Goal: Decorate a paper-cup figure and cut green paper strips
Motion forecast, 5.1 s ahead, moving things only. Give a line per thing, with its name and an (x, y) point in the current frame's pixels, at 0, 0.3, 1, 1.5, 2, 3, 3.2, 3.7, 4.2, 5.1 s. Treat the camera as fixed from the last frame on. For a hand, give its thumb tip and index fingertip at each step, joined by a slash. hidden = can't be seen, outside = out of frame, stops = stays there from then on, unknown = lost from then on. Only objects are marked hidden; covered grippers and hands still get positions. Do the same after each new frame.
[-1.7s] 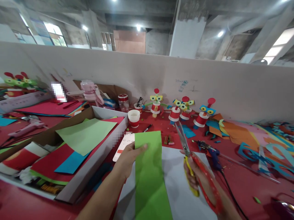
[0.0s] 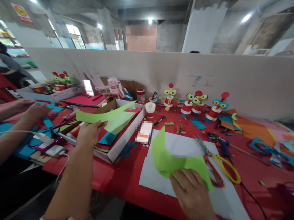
long green paper strip: (179, 165) (167, 172) (166, 174) (167, 174) (166, 173) (168, 173) (167, 173) (169, 172) (166, 172) (173, 174)
right hand: (181, 182)/(171, 177) (177, 189)/(173, 195) (198, 191)/(193, 192) (195, 180)/(194, 169) (197, 179)/(194, 168) (200, 182)/(194, 181) (204, 186)/(195, 179) (183, 199)/(177, 176) (185, 210)/(193, 179) (166, 175)/(162, 169)

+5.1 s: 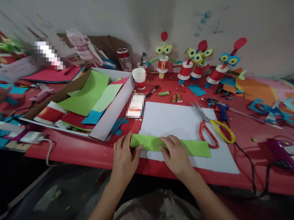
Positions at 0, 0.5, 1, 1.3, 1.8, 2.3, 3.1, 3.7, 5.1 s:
long green paper strip: (169, 144) (168, 130) (214, 96) (206, 98) (200, 98) (183, 94) (199, 96) (148, 104) (148, 89)
left hand: (139, 145)/(132, 132) (137, 134)/(136, 134) (173, 105)/(168, 102) (174, 108)/(170, 106) (175, 108)/(170, 105) (160, 103)/(155, 100) (170, 111)/(172, 101) (148, 88)/(146, 89) (159, 99)/(157, 98)
right hand: (162, 145)/(157, 140) (158, 144)/(157, 148) (175, 98)/(176, 97) (175, 106)/(177, 104) (173, 106)/(176, 105) (203, 93)/(203, 97) (182, 100)/(182, 102) (158, 119)/(162, 129) (200, 126)/(199, 124)

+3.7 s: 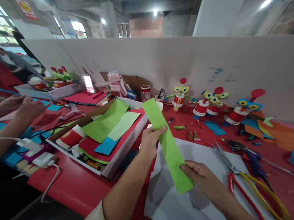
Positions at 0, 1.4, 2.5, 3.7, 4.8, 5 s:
scissors with red and yellow handles: (243, 179) (238, 177) (251, 189) (196, 177) (195, 174) (196, 171)
long green paper strip: (167, 144) (168, 126) (176, 122) (156, 116) (161, 117) (164, 118)
left hand: (170, 127)/(166, 126) (180, 138)/(177, 137) (182, 136)/(177, 130) (164, 127)/(160, 117) (168, 129)/(162, 118) (171, 130)/(165, 121)
right hand: (179, 165)/(181, 178) (230, 181)/(227, 176) (246, 203)/(249, 175) (205, 174)/(185, 180) (205, 170)/(183, 170) (205, 168)/(184, 172)

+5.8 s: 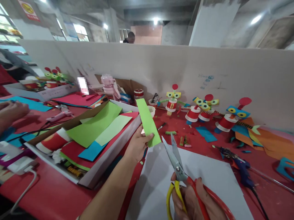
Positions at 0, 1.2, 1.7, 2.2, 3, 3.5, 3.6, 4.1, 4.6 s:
long green paper strip: (148, 122) (146, 121) (158, 128) (158, 131) (160, 130) (158, 135) (159, 135) (158, 136) (164, 141)
left hand: (156, 134)/(151, 123) (153, 132)/(149, 122) (169, 146)/(166, 139) (164, 139)/(163, 136) (167, 142)/(165, 138) (161, 136)/(160, 135) (162, 137)/(161, 136) (161, 137)/(160, 137) (168, 143)/(166, 142)
right hand: (193, 174)/(173, 178) (189, 176)/(169, 179) (197, 170)/(173, 175) (194, 171)/(173, 177) (196, 174)/(174, 182) (193, 174)/(173, 173) (192, 174)/(173, 187) (197, 174)/(175, 161) (200, 173)/(174, 169)

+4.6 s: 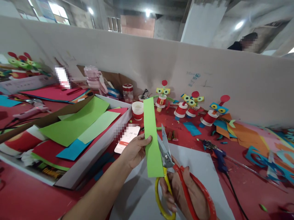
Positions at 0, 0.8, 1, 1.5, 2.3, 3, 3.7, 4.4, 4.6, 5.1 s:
scissors with red and yellow handles: (171, 167) (170, 168) (171, 166) (167, 169) (169, 167) (168, 167) (178, 164) (186, 162) stops
long green paper strip: (152, 136) (154, 147) (153, 147) (151, 153) (153, 158) (150, 159) (156, 159) (162, 158) (162, 151) (160, 144)
left hand: (155, 138)/(154, 137) (155, 137)/(155, 137) (153, 137)/(153, 137) (148, 132)/(150, 131) (152, 140)/(152, 137) (151, 135)/(151, 136) unknown
right hand: (183, 164)/(161, 163) (178, 164)/(158, 157) (181, 164)/(160, 155) (176, 168)/(157, 158) (179, 165)/(158, 159) (179, 165)/(159, 158) (186, 166)/(167, 159) (171, 166)/(180, 147) (170, 166)/(182, 148) (170, 163)/(180, 149)

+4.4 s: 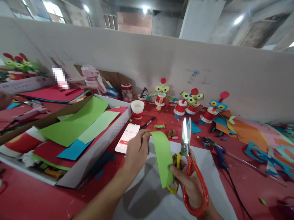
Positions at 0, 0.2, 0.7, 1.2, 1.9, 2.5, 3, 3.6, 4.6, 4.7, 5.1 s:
scissors with red and yellow handles: (186, 159) (186, 159) (185, 158) (183, 161) (174, 167) (162, 179) (162, 178) (164, 174) (169, 170) (168, 170) (172, 168)
long green paper strip: (163, 156) (163, 149) (161, 142) (164, 135) (135, 120) (127, 118) (128, 120) (140, 124) (150, 129) (151, 131) (156, 139)
left hand: (151, 134)/(152, 132) (165, 148)/(157, 128) (168, 153)/(164, 142) (154, 149)/(162, 156) (143, 127)/(137, 120) (132, 121)/(124, 116) (134, 121)/(126, 115) (142, 125)/(135, 117) (152, 132)/(146, 124) (153, 133)/(147, 125) (156, 137)/(151, 127)
right hand: (171, 164)/(180, 145) (171, 164)/(182, 145) (171, 160)/(180, 146) (172, 160)/(176, 154) (178, 170)/(162, 162) (172, 181)/(150, 181) (173, 179)/(151, 178) (179, 168)/(153, 175) (183, 167)/(158, 171) (183, 167)/(159, 170) (186, 166)/(162, 169)

